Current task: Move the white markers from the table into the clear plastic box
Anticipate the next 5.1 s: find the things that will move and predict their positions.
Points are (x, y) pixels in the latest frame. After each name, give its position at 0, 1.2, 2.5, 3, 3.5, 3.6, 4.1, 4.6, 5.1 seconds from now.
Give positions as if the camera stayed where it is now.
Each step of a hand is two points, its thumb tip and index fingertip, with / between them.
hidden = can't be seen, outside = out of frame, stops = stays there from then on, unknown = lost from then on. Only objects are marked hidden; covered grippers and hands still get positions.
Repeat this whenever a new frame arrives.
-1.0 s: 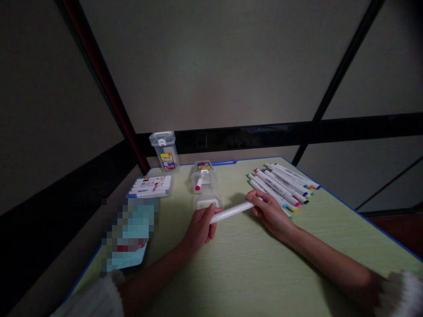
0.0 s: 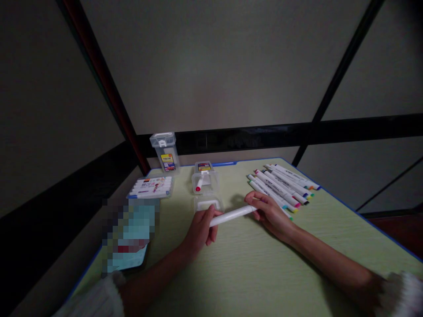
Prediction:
left hand: (216, 204)/(227, 218) (215, 204)/(226, 221) (223, 211)/(227, 227) (224, 213)/(228, 228) (225, 215)/(226, 230) stops

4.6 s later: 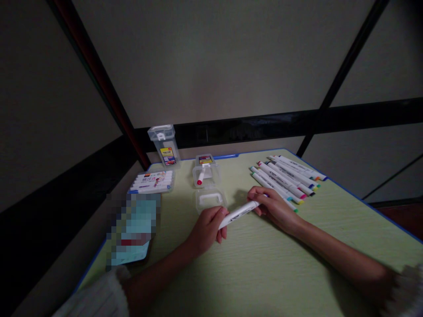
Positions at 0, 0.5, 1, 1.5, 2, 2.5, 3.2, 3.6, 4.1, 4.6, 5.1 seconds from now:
left hand: (228, 208)/(228, 224) (228, 209)/(229, 225) (228, 209)/(229, 225) (229, 211)/(227, 230) (229, 211)/(228, 229) (230, 214)/(228, 232) (229, 208)/(226, 226) (229, 211)/(228, 218) (230, 212)/(229, 219) (232, 214)/(230, 223) (232, 216)/(231, 226)

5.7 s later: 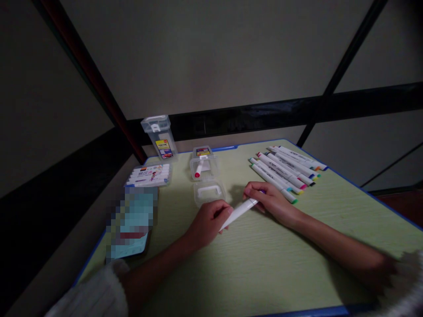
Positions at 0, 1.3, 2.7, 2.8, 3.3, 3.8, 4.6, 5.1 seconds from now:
white marker with purple ends: (237, 213) (240, 203) (240, 210) (240, 210) (239, 210) (239, 211) (237, 225) (240, 210)
right hand: (242, 190)/(245, 200) (250, 181)/(253, 190) (246, 189)/(248, 198) (246, 189)/(248, 198) (246, 189)/(248, 198) (245, 189)/(249, 199) (245, 186)/(253, 199) (254, 177)/(257, 190)

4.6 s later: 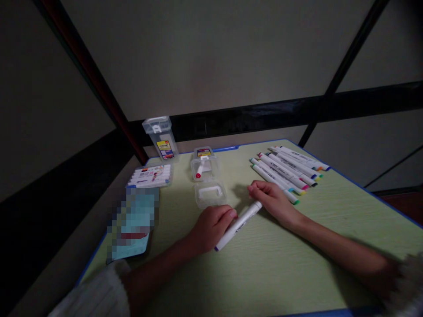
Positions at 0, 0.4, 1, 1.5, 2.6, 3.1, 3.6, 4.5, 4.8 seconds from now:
white marker with purple ends: (239, 225) (241, 211) (241, 206) (239, 203) (237, 202) (231, 194) (228, 192) (228, 194) (211, 202)
left hand: (235, 212)/(235, 228) (232, 206)/(232, 223) (232, 204)/(228, 215) (230, 204)/(227, 206) (232, 209)/(228, 206) (223, 202)/(219, 197) (220, 197)/(215, 193) (216, 204)/(216, 198) (210, 210)/(212, 203)
right hand: (246, 187)/(254, 200) (255, 177)/(259, 191) (253, 182)/(259, 192) (251, 184)/(260, 195) (249, 185)/(259, 192) (250, 183)/(253, 186) (249, 186)/(253, 184) (251, 184)/(251, 178) (251, 184)/(251, 180)

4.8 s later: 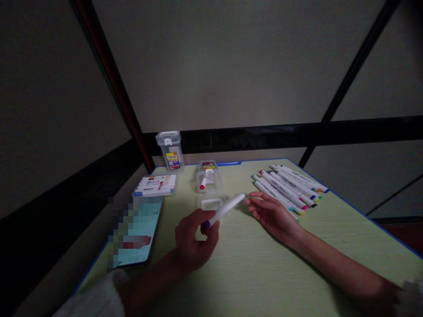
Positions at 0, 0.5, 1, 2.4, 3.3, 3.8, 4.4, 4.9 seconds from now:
white marker with purple ends: (225, 210) (209, 198) (209, 186) stops
white marker with green ends: (274, 198) (274, 198) (274, 198) (274, 198) (272, 197) (264, 202) (246, 204) (242, 205)
left hand: (214, 222)/(217, 215) (212, 211)/(214, 206) (206, 199)/(212, 192) (210, 199)/(211, 203) (223, 216)/(227, 221) (223, 218)/(228, 223) (219, 215)/(225, 201) (218, 215)/(224, 200)
right hand: (254, 200)/(253, 196) (252, 201)/(251, 200) (249, 204)/(249, 204) (245, 210)/(248, 212) (275, 198)/(268, 190) (265, 203)/(263, 204) (251, 208)/(243, 207) (251, 208)/(250, 206)

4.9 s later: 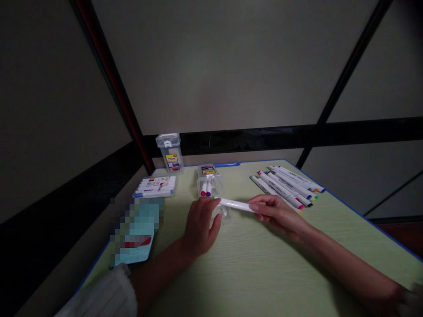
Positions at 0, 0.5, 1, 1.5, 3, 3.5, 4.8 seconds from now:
white marker with green ends: (239, 205) (234, 213) (236, 213) (236, 212) (233, 213) stops
left hand: (216, 215)/(222, 201) (210, 206)/(216, 213) (210, 204)/(216, 218) (211, 204)/(217, 217) (211, 204)/(218, 217) (212, 203)/(218, 216) (216, 207)/(221, 215)
right hand: (248, 208)/(247, 206) (246, 208)/(247, 211) (257, 191)/(251, 212) (253, 194)/(250, 209) (247, 200)/(249, 209) (248, 205)/(246, 208) (248, 203)/(251, 213)

